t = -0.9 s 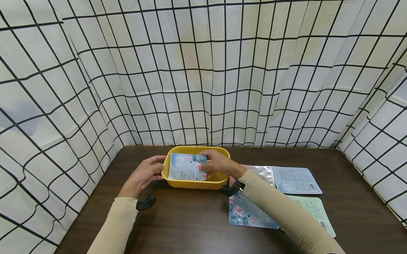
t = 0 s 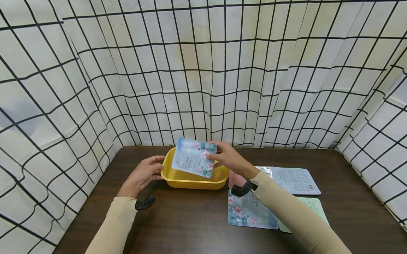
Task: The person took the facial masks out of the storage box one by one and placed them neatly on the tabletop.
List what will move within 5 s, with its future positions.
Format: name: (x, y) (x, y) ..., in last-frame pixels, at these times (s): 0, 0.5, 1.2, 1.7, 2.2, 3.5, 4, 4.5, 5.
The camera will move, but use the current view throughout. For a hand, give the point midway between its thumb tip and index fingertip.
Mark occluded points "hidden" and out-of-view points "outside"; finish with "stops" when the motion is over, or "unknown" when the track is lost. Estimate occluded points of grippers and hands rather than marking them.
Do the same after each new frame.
blue floral facial mask packet: (194, 157) (204, 158) (214, 166) (222, 177) (231, 189) (250, 236) (254, 241) (254, 240) hidden
right hand: (197, 152) (206, 151) (219, 159) (227, 168) (237, 178) (256, 224) (259, 232) (259, 232) unknown

